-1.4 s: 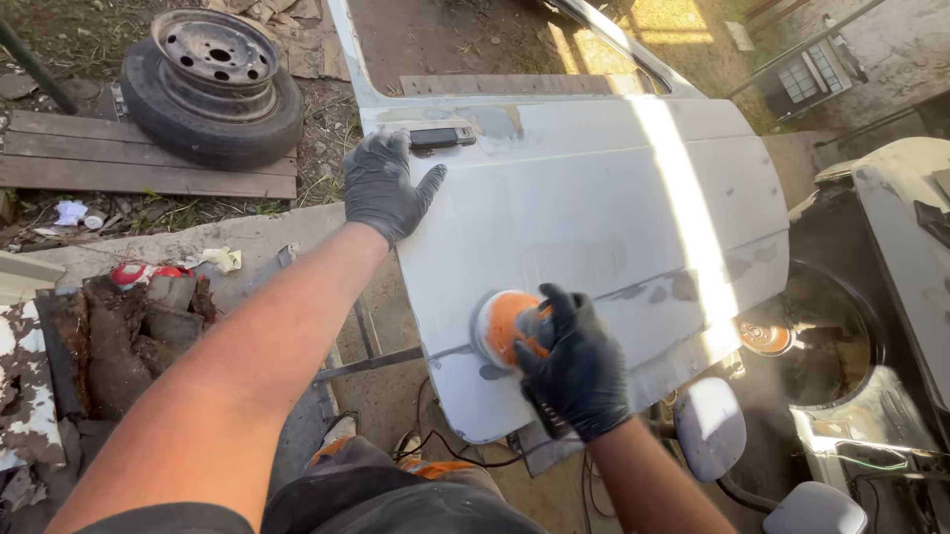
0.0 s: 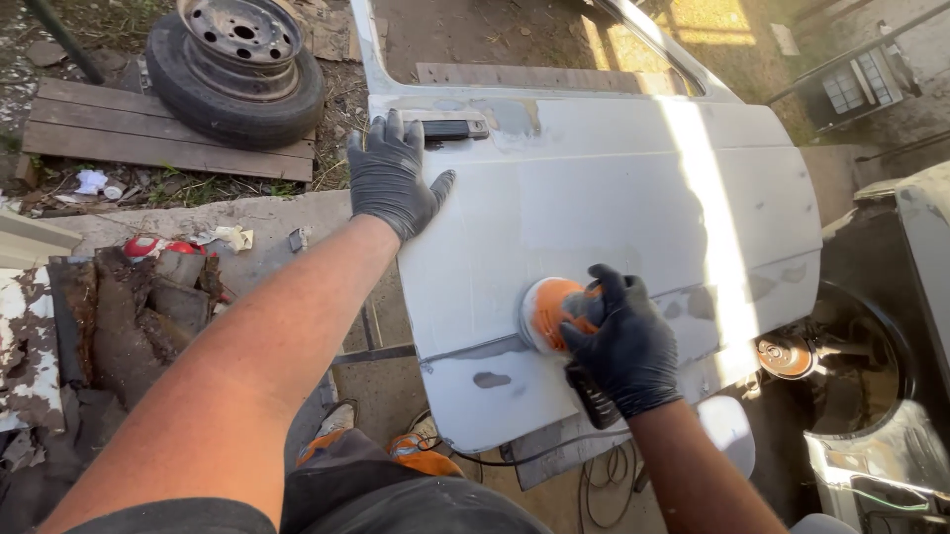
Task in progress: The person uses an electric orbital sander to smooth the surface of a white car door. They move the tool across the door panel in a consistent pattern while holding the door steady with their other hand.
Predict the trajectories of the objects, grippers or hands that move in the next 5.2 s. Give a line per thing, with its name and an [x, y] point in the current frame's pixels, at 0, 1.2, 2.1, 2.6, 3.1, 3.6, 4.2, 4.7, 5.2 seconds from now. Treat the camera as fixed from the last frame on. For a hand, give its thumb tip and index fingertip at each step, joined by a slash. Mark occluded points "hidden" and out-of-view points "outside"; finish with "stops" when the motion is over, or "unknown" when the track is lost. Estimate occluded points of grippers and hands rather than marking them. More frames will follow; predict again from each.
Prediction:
orange electric orbital sander: [566, 319] [535, 314] [570, 291] [608, 276] [618, 286] [629, 293] [582, 311] [557, 322] [541, 317]
left hand: [448, 174]/[411, 125] [448, 173]/[410, 118] [461, 212]/[425, 180] [504, 440]/[527, 357] [471, 473]/[486, 379] [500, 444]/[525, 374] [458, 164]/[425, 121] [447, 147]/[396, 103] [443, 146]/[393, 99]
right hand: [553, 336]/[582, 274] [553, 343]/[544, 333] [574, 293]/[600, 234] [617, 273]/[644, 217] [626, 287]/[652, 231] [636, 294]/[659, 237] [584, 321]/[608, 256] [556, 335]/[579, 278] [545, 328]/[564, 267]

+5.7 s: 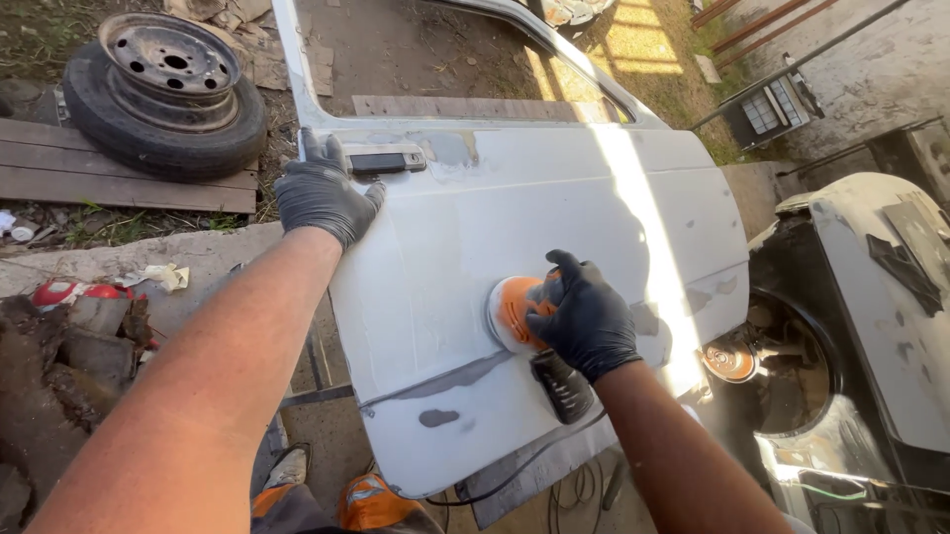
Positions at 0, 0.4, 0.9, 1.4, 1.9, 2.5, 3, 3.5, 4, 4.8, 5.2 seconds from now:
orange electric orbital sander: [530, 316] [543, 317] [496, 349] [534, 315] [533, 309] [508, 318] [531, 316] [534, 329] [576, 302] [545, 326] [550, 334]
right hand: [521, 326]/[548, 260] [532, 325]/[557, 264] [501, 357]/[524, 289] [531, 330]/[554, 265] [517, 321]/[549, 267] [502, 334]/[534, 280] [522, 324]/[556, 277] [526, 340]/[557, 290] [561, 305]/[596, 261] [551, 332]/[584, 279] [553, 338]/[586, 286]

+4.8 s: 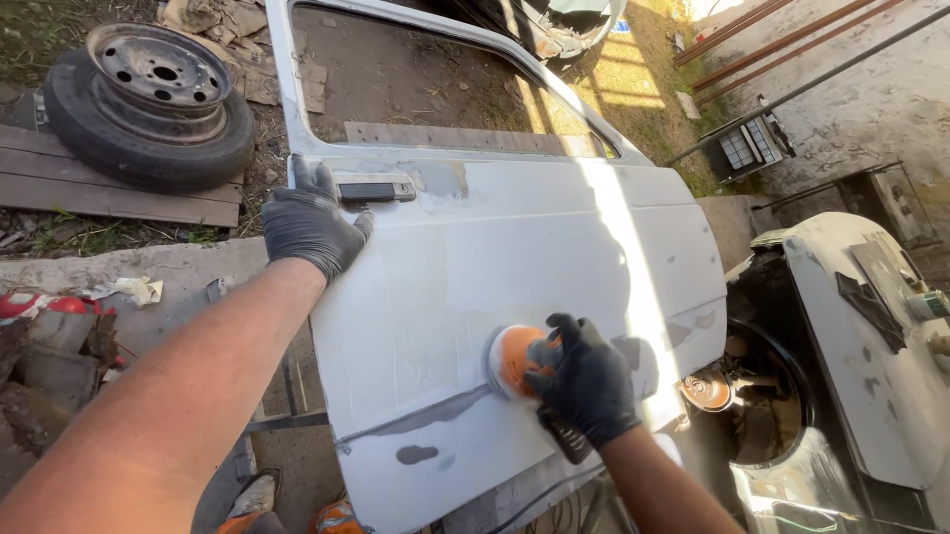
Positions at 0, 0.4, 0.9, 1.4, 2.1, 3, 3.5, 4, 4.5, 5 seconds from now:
orange electric orbital sander: [527, 365] [531, 373] [576, 340] [565, 365] [589, 344] [566, 351] [591, 340] [600, 338] [570, 367] [576, 358]
right hand: [533, 371]/[565, 319] [534, 377]/[568, 325] [568, 345]/[603, 302] [567, 366]/[601, 322] [580, 338]/[615, 308] [566, 348]/[598, 311] [589, 340]/[620, 309] [605, 332]/[628, 306] [580, 362]/[604, 327] [583, 366]/[606, 331]

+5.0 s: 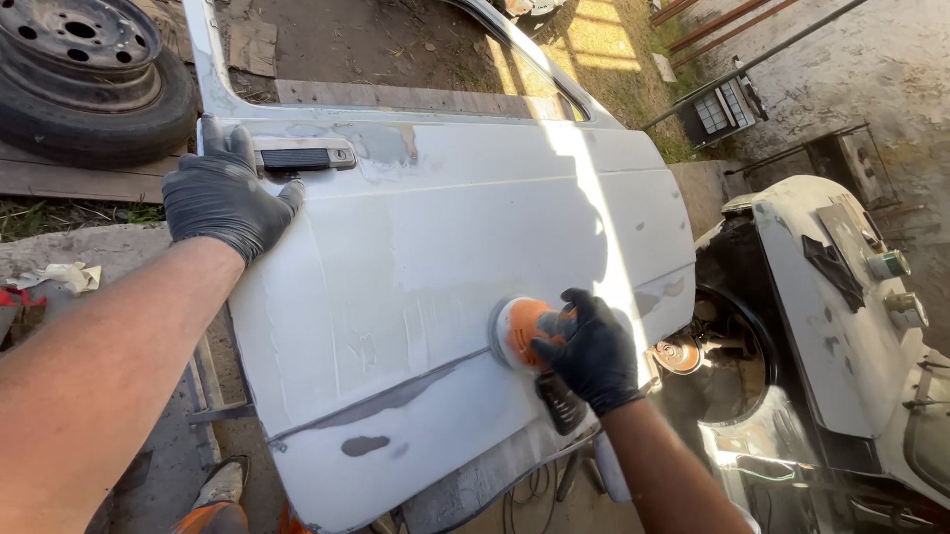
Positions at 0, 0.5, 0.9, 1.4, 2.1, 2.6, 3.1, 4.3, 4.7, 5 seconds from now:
orange electric orbital sander: [534, 337] [514, 346] [508, 354] [489, 358] [503, 359] [501, 360] [519, 343] [525, 306] [526, 293] [565, 280]
right hand: [541, 345]/[565, 307] [513, 361]/[551, 313] [511, 360]/[550, 313] [504, 366]/[528, 319] [515, 375]/[541, 327] [514, 354]/[539, 307] [526, 352]/[548, 297] [519, 289]/[545, 262] [525, 289]/[553, 260] [555, 272]/[586, 247]

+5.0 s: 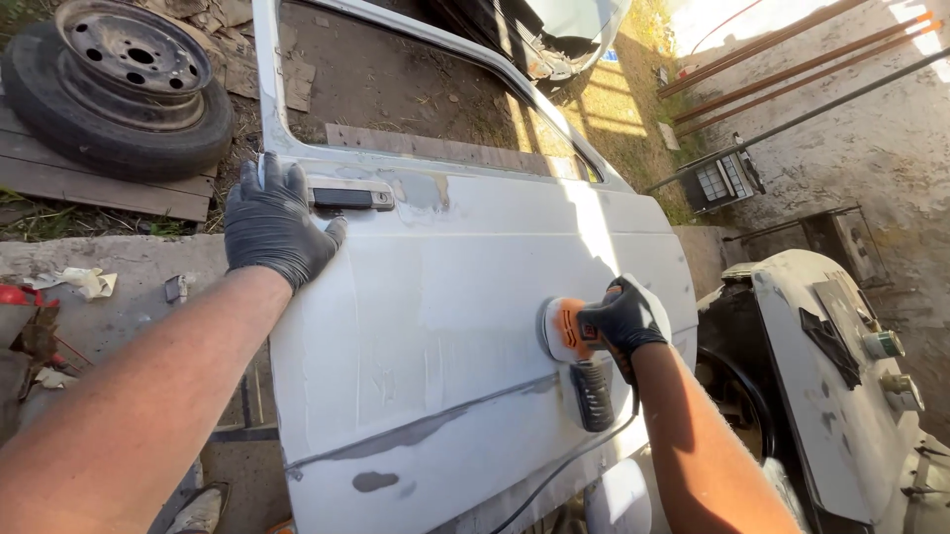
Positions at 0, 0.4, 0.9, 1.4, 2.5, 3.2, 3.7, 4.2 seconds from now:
orange electric orbital sander: [576, 331] [562, 321] [545, 352] [562, 333] [533, 358] [521, 361] [532, 334] [548, 351]
right hand: [567, 322]/[597, 300] [559, 311]/[588, 282] [542, 345]/[569, 309] [554, 327]/[580, 293] [536, 350]/[562, 317] [523, 348]/[552, 314] [530, 327]/[558, 300] [546, 340]/[575, 315]

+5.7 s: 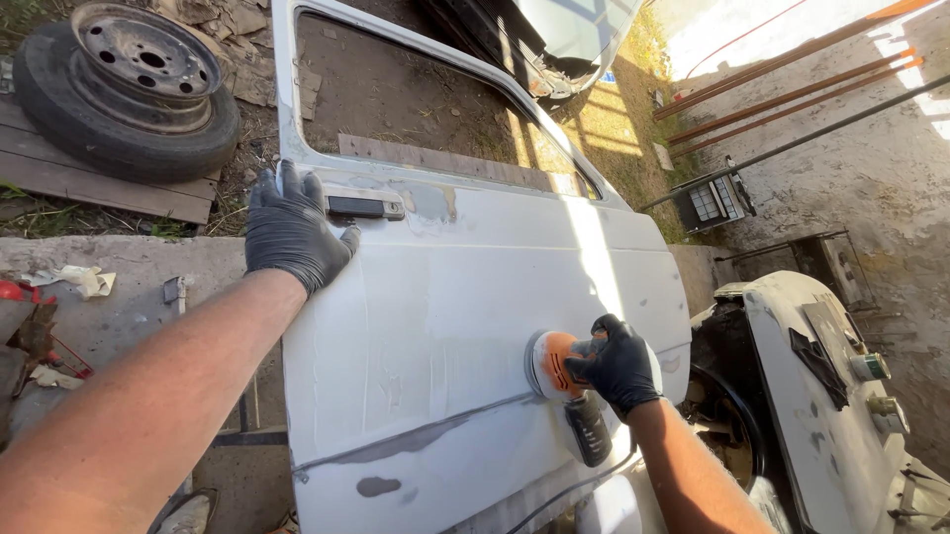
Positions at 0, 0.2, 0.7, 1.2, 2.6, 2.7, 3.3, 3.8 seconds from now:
orange electric orbital sander: [564, 368] [559, 329] [530, 395] [545, 369] [546, 347] [561, 339] [566, 345] [575, 352]
right hand: [564, 359]/[590, 330] [556, 326]/[583, 297] [531, 398]/[559, 365] [543, 370]/[570, 332] [549, 346]/[567, 333] [563, 328]/[581, 317] [567, 334]/[585, 320] [577, 341]/[595, 331]

